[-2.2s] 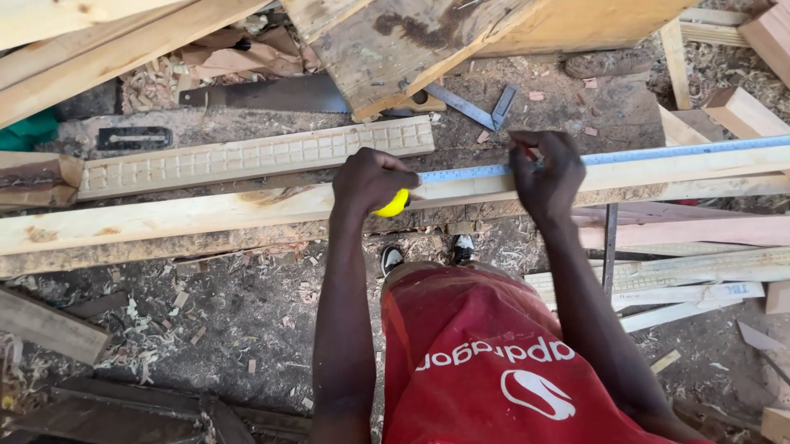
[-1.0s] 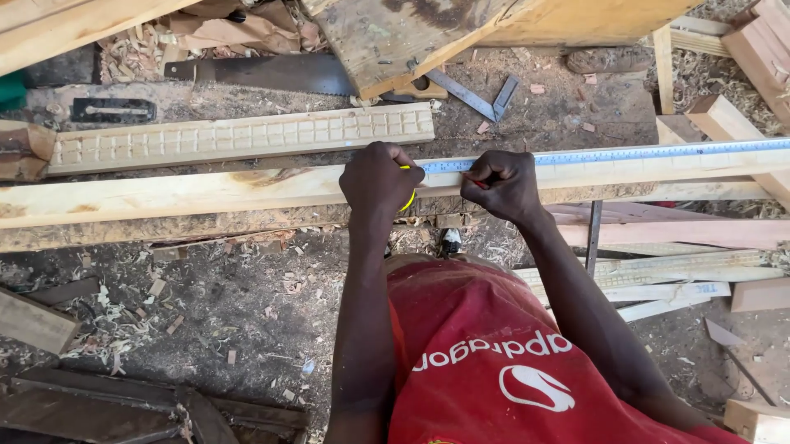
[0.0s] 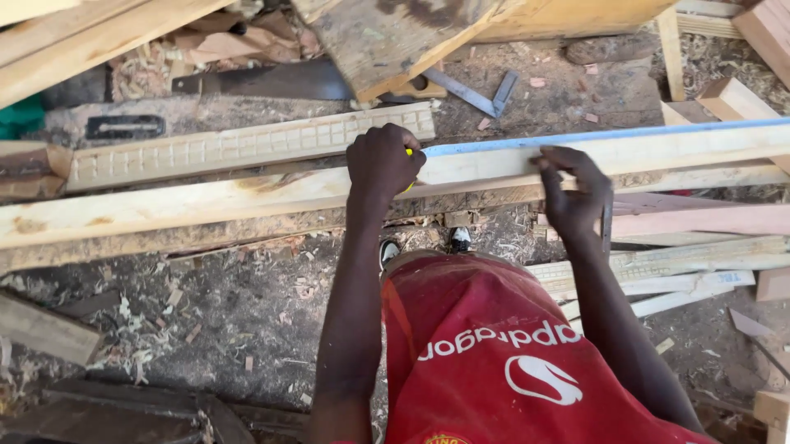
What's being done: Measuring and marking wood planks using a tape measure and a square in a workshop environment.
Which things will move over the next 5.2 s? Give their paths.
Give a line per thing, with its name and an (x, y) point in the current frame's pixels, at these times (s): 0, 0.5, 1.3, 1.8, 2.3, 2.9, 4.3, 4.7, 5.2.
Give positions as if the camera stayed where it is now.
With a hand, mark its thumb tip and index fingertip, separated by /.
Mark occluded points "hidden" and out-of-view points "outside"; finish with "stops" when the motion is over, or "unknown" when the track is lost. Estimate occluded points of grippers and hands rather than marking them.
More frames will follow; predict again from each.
yellow tape measure: (409, 154) (456, 136) (450, 144) stops
metal try square: (476, 99) (476, 99) (497, 99) (526, 109) (520, 163) (473, 148) (473, 144) (434, 153) (445, 148)
red pencil: hidden hidden hidden hidden hidden hidden hidden (502, 173) (471, 162)
left hand: (420, 155)/(420, 151) (486, 119)/(481, 116) (492, 127)/(498, 86) (519, 134)/(520, 121) (519, 156)/(526, 162) (485, 224)/(497, 152) (465, 206)/(485, 174) (426, 207)/(445, 183) (440, 205)/(453, 181)
right hand: (541, 155)/(546, 152) (539, 172)/(541, 164) (550, 166)/(551, 161) (599, 183)/(588, 176) (541, 164)/(521, 179) (496, 182)/(488, 201) (519, 199)/(514, 198) (498, 179)/(499, 160) (470, 168)/(468, 156)

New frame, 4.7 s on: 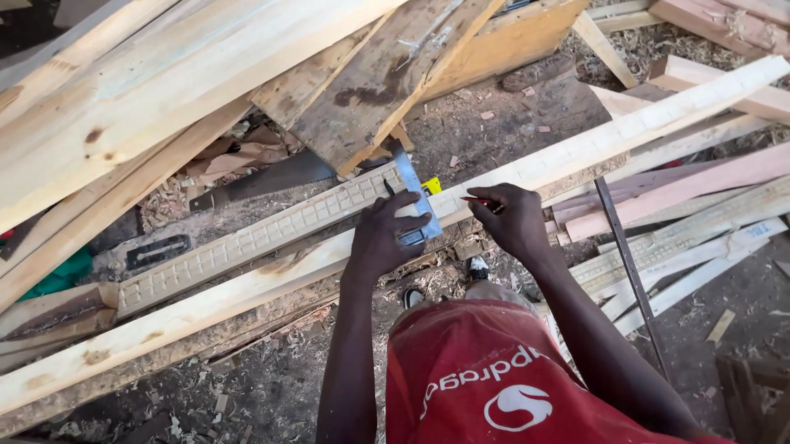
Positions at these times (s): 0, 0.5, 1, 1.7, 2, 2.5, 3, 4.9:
metal try square: (418, 200) (425, 195) (426, 196) (401, 205) (401, 206) (402, 206) (396, 218) hidden
long pale plank with pencil marks: (389, 231) (389, 231) (389, 231) (389, 231) (389, 231) (389, 231) (408, 216) (532, 181)
red pencil: (476, 200) (448, 198) (444, 201) (437, 205) (434, 206) (454, 238) (474, 270) outside
left hand: (423, 247)/(433, 221) (435, 241)/(440, 218) (433, 243)/(439, 216) (406, 258)/(414, 232) (405, 258)/(415, 232) (406, 257)/(414, 231) (401, 255)/(404, 222) unknown
right hand: (476, 206)/(471, 191) (450, 203)/(445, 194) (475, 231)/(472, 232) (438, 212)/(432, 203) (435, 211)/(431, 203) (427, 225)/(421, 225) (466, 274)/(459, 261) (785, 62)/(774, 68)

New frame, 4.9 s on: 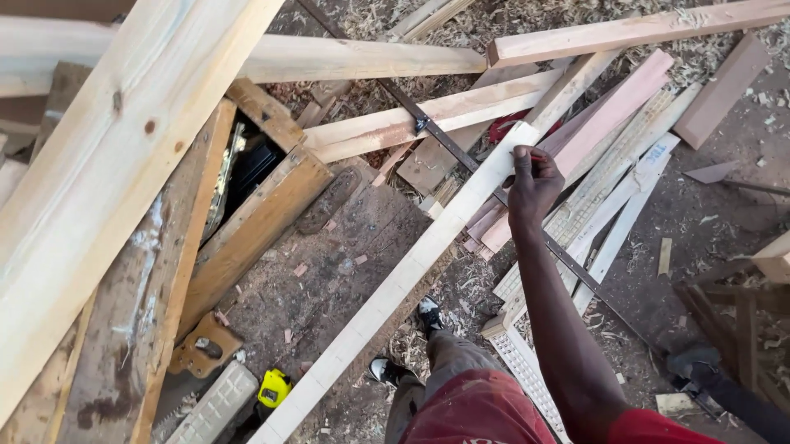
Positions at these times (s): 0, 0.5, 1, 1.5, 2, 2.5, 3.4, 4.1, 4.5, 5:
long pale plank with pencil marks: (370, 318) (348, 342) (327, 369) (317, 381) (310, 387) (298, 399) (269, 437) outside outside outside
red pencil: (538, 159) (529, 175) (519, 191) (501, 203) (484, 217) (471, 237) (447, 271) (423, 292) (411, 309) (408, 318)
right hand: (520, 149)/(517, 149) (518, 154)/(516, 158) (503, 174)/(501, 176) (484, 193)/(482, 194) (467, 207)/(466, 209) (451, 232)/(449, 234) (428, 255)/(428, 255) (403, 283)/(402, 282) (394, 295)/(393, 297) (389, 304)/(389, 302)

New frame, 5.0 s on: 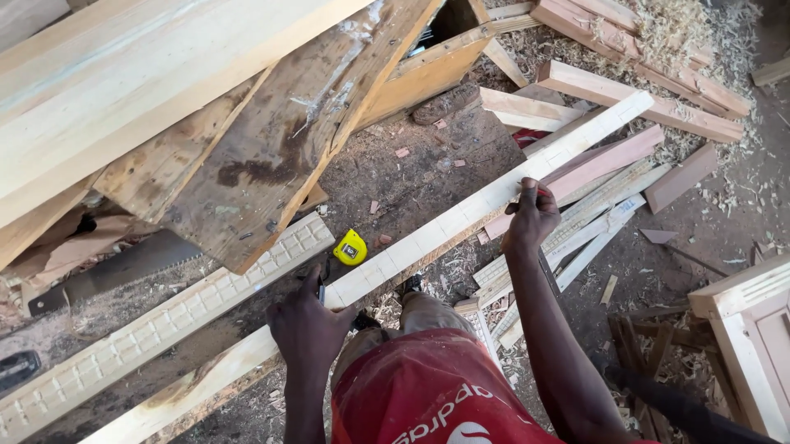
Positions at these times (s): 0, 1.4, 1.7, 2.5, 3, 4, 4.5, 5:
metal try square: (322, 290) (324, 290) (323, 291) (320, 292) (318, 288) (284, 289) (292, 289) (270, 305)
long pale plank with pencil marks: (370, 275) (351, 288) (347, 290) (344, 290) (343, 289) (314, 304) (322, 302) (300, 326)
red pencil: (538, 199) (489, 226) (472, 240) (452, 255) (435, 265) (455, 279) (499, 329) (529, 443)
left hand: (351, 306)/(314, 266) (337, 313)/(312, 268) (338, 313)/(313, 269) (336, 312)/(309, 270) (332, 312)/(308, 269) (295, 286)/(295, 302) (302, 292)/(297, 306) (277, 320)/(271, 332)
right hand: (526, 183)/(521, 184) (480, 213)/(477, 215) (463, 229)/(458, 230) (434, 240)/(435, 240) (429, 244)/(428, 243) (444, 270)/(439, 267) (486, 321)/(484, 318) (518, 437)/(512, 433)

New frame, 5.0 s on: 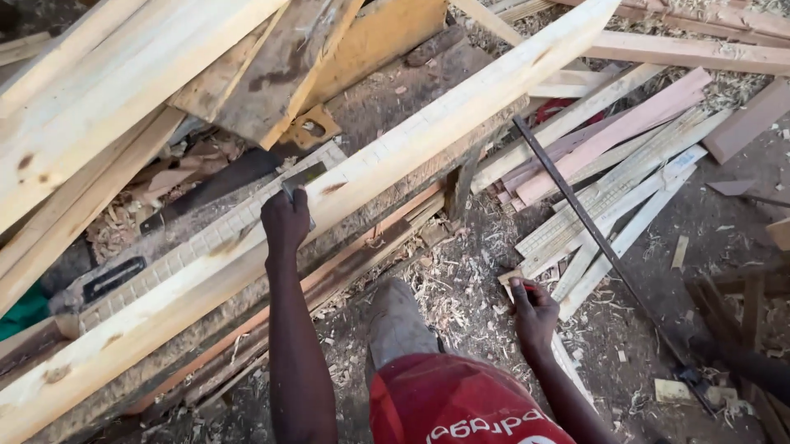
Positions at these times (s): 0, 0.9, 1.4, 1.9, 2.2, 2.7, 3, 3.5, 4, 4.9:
metal try square: (296, 183) (274, 206) (269, 206) (261, 211) (258, 215) (260, 216) (261, 219) (259, 214) (259, 213) (263, 206)
long pale plank with pencil marks: (321, 203) (324, 211) (337, 207) (337, 212) (340, 208) (345, 214) (344, 218) (343, 220) (348, 215) (341, 220)
red pencil: (528, 289) (390, 274) (380, 175) (373, 167) (371, 164) (370, 170) (382, 154) (381, 154) (379, 154) hidden
left hand: (301, 191)/(300, 211) (262, 219)/(257, 234) (260, 222)/(252, 240) (255, 224)/(245, 241) (253, 224)/(244, 241) (255, 226)/(245, 243) (256, 228)/(246, 243) (253, 227)/(244, 243) (254, 226)/(246, 243) (256, 230)/(259, 222)
right hand: (516, 283)/(513, 285) (379, 270)/(385, 261) (374, 172)/(377, 173) (364, 158)/(368, 163) (361, 156)/(364, 162) (364, 160)/(369, 165) (377, 148)/(379, 152) (376, 144)/(377, 147) (375, 143)/(375, 146) (356, 154)/(356, 156)

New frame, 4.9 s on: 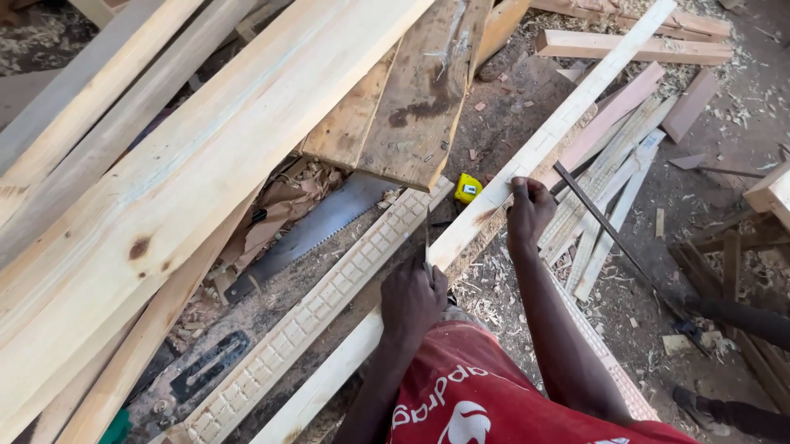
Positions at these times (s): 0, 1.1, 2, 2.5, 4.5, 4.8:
yellow tape measure: (468, 189) (468, 189) (476, 180) (526, 180) (430, 264) (431, 265)
metal try square: (427, 247) (428, 228) (406, 224) stops
left hand: (436, 274)/(426, 265) (442, 248)/(436, 252) (439, 234)/(431, 230) (555, 194)/(540, 141) (441, 250)/(431, 252) (440, 247)/(430, 251)
right hand: (520, 178)/(518, 180) (463, 194)/(452, 189) (463, 191)/(475, 177) (520, 166)/(515, 175) (623, 31)/(610, 50) (534, 150)/(527, 150)

